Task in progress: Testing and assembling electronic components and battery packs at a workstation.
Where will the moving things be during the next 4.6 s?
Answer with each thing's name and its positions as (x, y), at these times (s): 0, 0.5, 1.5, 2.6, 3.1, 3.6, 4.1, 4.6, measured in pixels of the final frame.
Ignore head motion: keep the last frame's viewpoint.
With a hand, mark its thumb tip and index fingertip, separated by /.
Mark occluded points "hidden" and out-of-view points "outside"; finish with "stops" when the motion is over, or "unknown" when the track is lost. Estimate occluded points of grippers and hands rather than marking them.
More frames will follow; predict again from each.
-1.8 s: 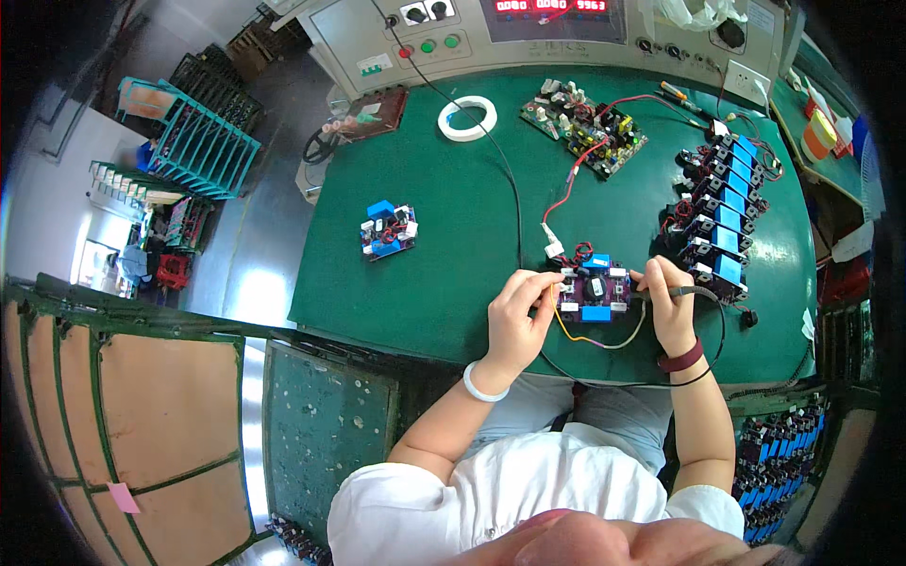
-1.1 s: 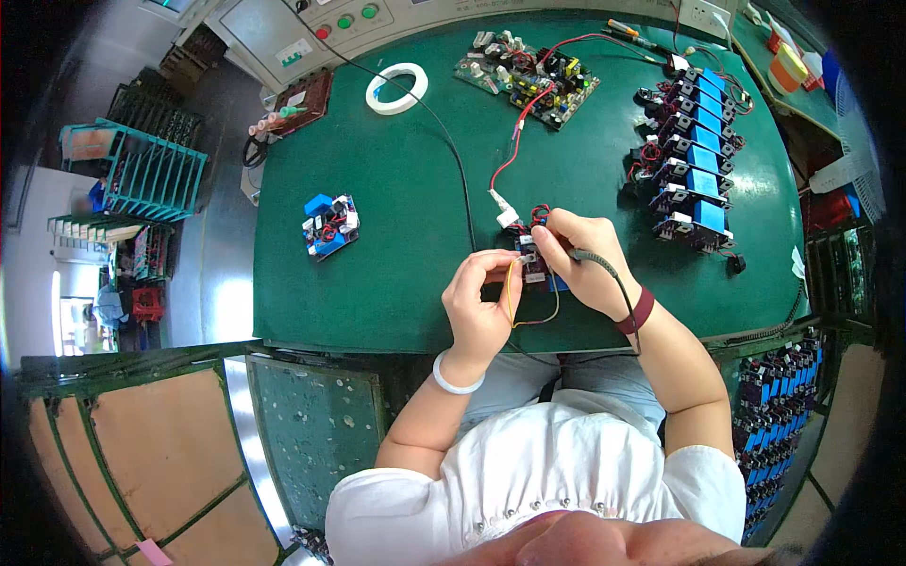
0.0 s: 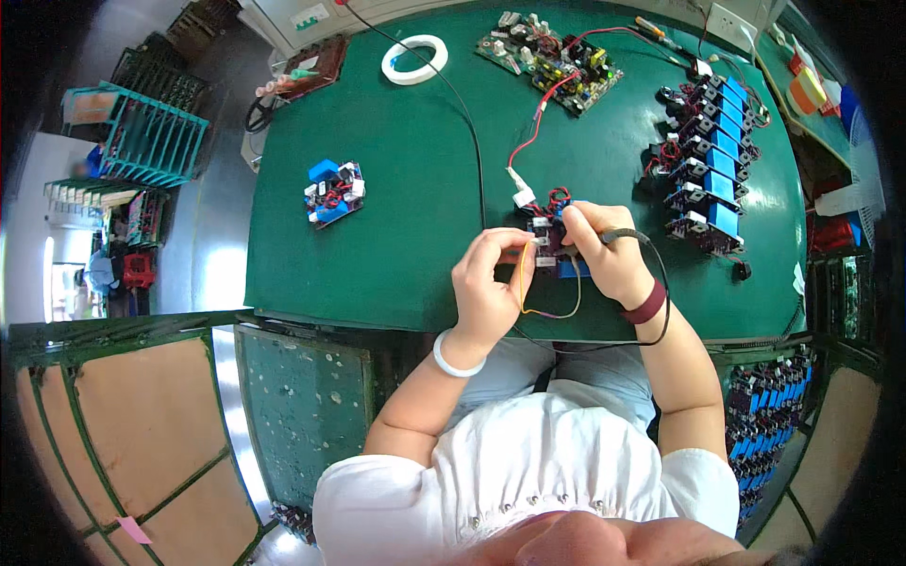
purple circuit board with blue capacitors: (555, 245) (560, 241) (558, 242) (570, 244) (682, 268) (691, 245) (694, 218) (674, 278)
gray test probe with yellow ground lead: (597, 239) (594, 241) (572, 251) (564, 289) (686, 295) (693, 272) (698, 239) (661, 269)
left hand: (533, 246)/(526, 238) (533, 246)/(527, 237) (468, 238)/(474, 232) (523, 239)/(549, 212) (636, 279)/(664, 244) (664, 245)/(658, 214) (671, 223)/(663, 192) (354, 198)/(326, 176)
right hand: (563, 212)/(566, 235) (559, 217)/(568, 240) (560, 227)/(561, 190) (562, 280)/(573, 259) (680, 283)/(702, 262) (692, 258)/(719, 248) (694, 234)/(731, 228) (677, 247)/(693, 247)

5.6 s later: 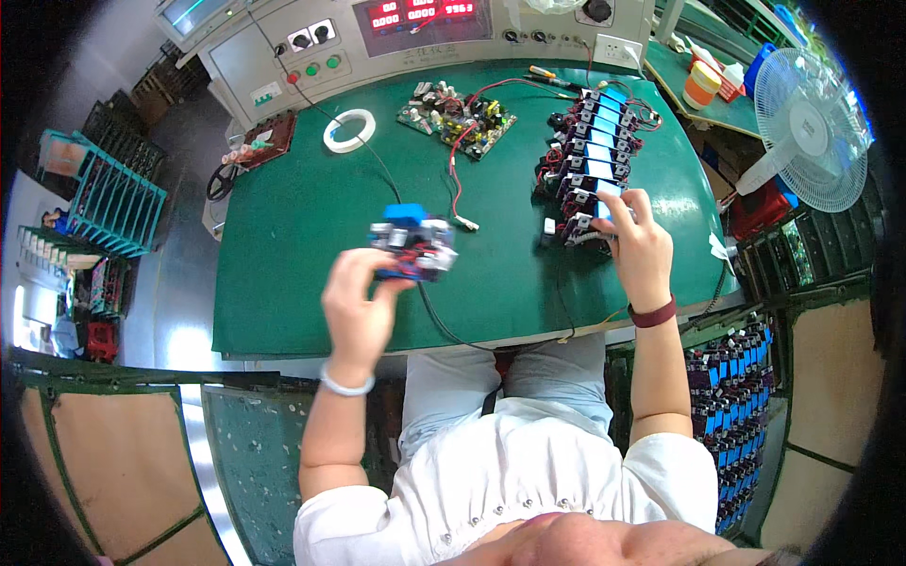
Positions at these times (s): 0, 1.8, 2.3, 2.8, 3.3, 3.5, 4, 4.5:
purple circuit board with blue capacitors: (412, 245) (484, 261) stops
gray test probe with yellow ground lead: (602, 235) (505, 303) (488, 266) (501, 272) (498, 272) (494, 271) (488, 264) (482, 260)
red power cable with white connector: (466, 222) (457, 219) (449, 216) (457, 216) (461, 219) (461, 220) (463, 223) (461, 229)
left hand: (403, 280)/(387, 266) (448, 224)/(459, 215) (444, 216)/(447, 212) (450, 219)/(456, 213) (450, 218)/(459, 212) (448, 219)/(460, 214) (453, 220)/(460, 216) (455, 228)/(462, 225)
right hand: (602, 223)/(606, 200) (497, 294)/(505, 273) (482, 251)/(479, 239) (493, 252)/(495, 245) (488, 250)/(492, 243) (487, 247)/(486, 236) (487, 240)/(482, 231) (476, 245)/(473, 230)

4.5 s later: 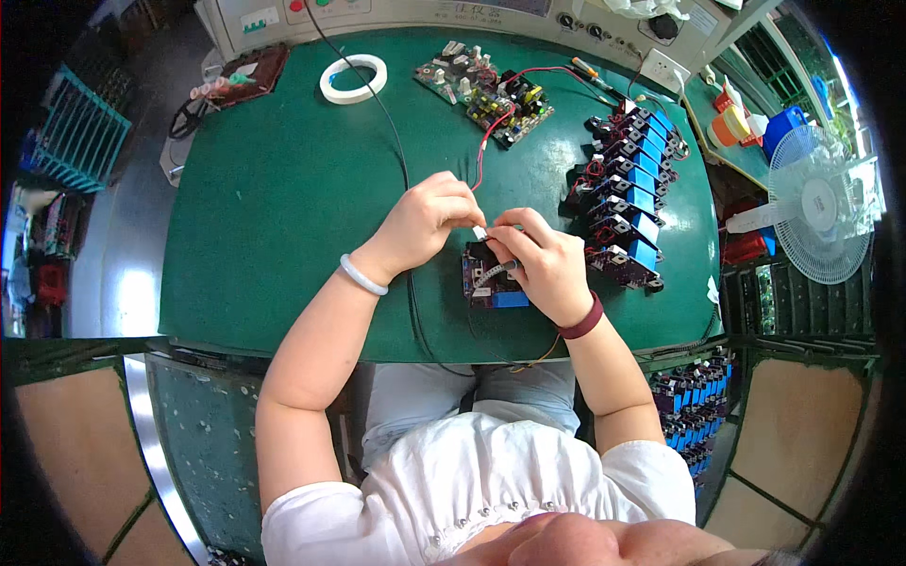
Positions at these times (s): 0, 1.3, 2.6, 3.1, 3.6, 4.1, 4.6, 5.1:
gray test probe with yellow ground lead: (498, 270) (574, 331) (566, 279) (557, 280) (558, 277) (569, 278) stops
red power cable with white connector: (477, 228) (460, 211) stops
left hand: (469, 224)/(480, 223) (454, 313)/(468, 307) (458, 274)/(463, 266) (443, 282)/(448, 270) stops
right hand: (492, 250)/(494, 234) (630, 292)/(560, 287) (586, 254)/(542, 269) (524, 260)/(533, 273) (531, 256)/(541, 272) (563, 248)/(552, 274) stops

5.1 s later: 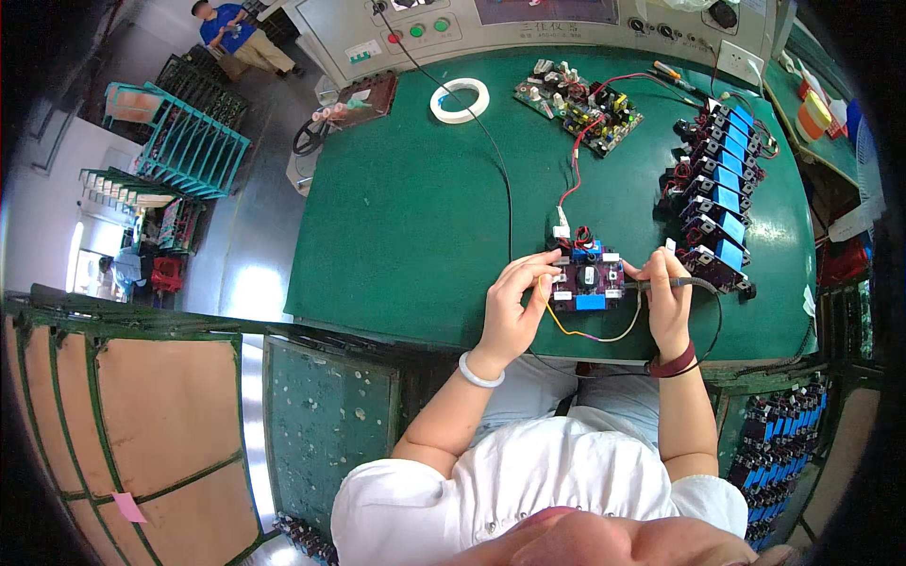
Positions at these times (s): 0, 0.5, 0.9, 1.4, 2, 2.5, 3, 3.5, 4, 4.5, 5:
purple circuit board with blue capacitors: (587, 279) (575, 279) (570, 281) (569, 281) (573, 278) (576, 278) (578, 278) (576, 278) (574, 274) (584, 277) (597, 282)
gray test probe with yellow ground lead: (662, 283) (602, 271) (592, 273) (594, 271) (608, 279) (610, 275) (620, 268) (586, 264) (576, 256) (591, 312) (579, 330)
red power cable with white connector: (562, 216) (562, 216) (562, 216) (562, 216) (562, 216) (562, 216) (562, 216) (562, 216) (525, 163) (598, 226) (598, 226)
left hand: (549, 278)/(555, 269) (544, 277)/(551, 271) (543, 276)/(550, 271) (548, 275)/(554, 269) (545, 277)/(552, 271) (547, 275)/(555, 269) (536, 259)/(548, 253) (531, 215)/(529, 204) (533, 174)/(528, 165) (568, 257)/(575, 225) (593, 269)/(599, 243)
right hand: (654, 251)/(646, 278) (579, 244)/(589, 264) (567, 254)/(583, 269) (573, 249)/(589, 268) (580, 254)/(586, 278) (582, 251)/(584, 275) (592, 240)/(589, 263) (579, 257)/(589, 223) (572, 262)/(579, 229) (584, 314)/(599, 287) (583, 321)/(593, 293)

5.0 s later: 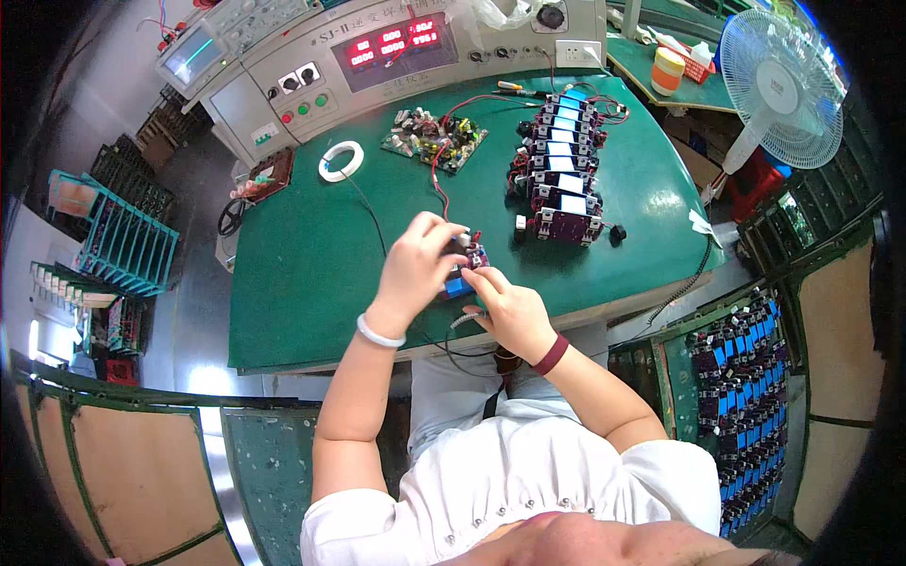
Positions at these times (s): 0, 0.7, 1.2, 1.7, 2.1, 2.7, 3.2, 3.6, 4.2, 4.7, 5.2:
purple circuit board with blue capacitors: (462, 267) (456, 267) (458, 264) (486, 274) (560, 258) (567, 229) stops
gray test probe with yellow ground lead: (469, 317) (481, 302) (485, 275) (513, 319) (576, 292) (582, 256) (511, 292) (360, 274) (350, 279) stops
left hand: (460, 261)/(457, 238) (469, 308)/(467, 282) (461, 295)/(456, 271) (478, 303)/(476, 271) (559, 275)/(550, 244) (550, 249)/(539, 227) (450, 299)/(504, 295) (310, 282)/(331, 277) (281, 320)/(278, 311) (288, 353)/(288, 344) (285, 356)/(285, 348)
right hand: (470, 310)/(469, 281) (492, 297)/(474, 249) (497, 271)/(493, 259) (509, 302)/(528, 299) (587, 279)/(592, 269) (584, 247)/(604, 240) (524, 299)/(528, 275) (488, 283)/(487, 257) (571, 259)/(554, 176) (572, 253)/(550, 189) (589, 256)/(524, 179)

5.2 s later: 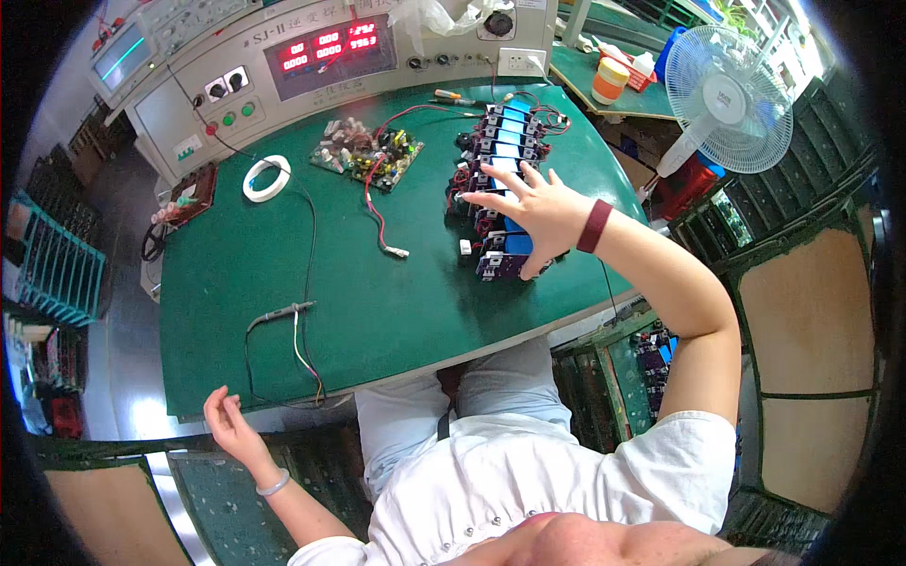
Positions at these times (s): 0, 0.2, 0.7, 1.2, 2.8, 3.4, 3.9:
stack of circuit boards with blue capacitors: (507, 226) (507, 226) (505, 227) (504, 228) (752, 518) (718, 502) (715, 497)
left hand: (224, 399)/(223, 390) (224, 398)/(223, 389) (222, 390)/(221, 379) (263, 410)/(266, 406) (368, 315)/(384, 305) (343, 297)/(357, 289) (334, 298)/(351, 287)
right hand: (534, 273)/(465, 196) (535, 269)/(471, 203) (533, 269)/(476, 216) (529, 266)/(475, 220) (726, 533)/(755, 510) (696, 525)/(716, 495) (697, 521)/(720, 481)

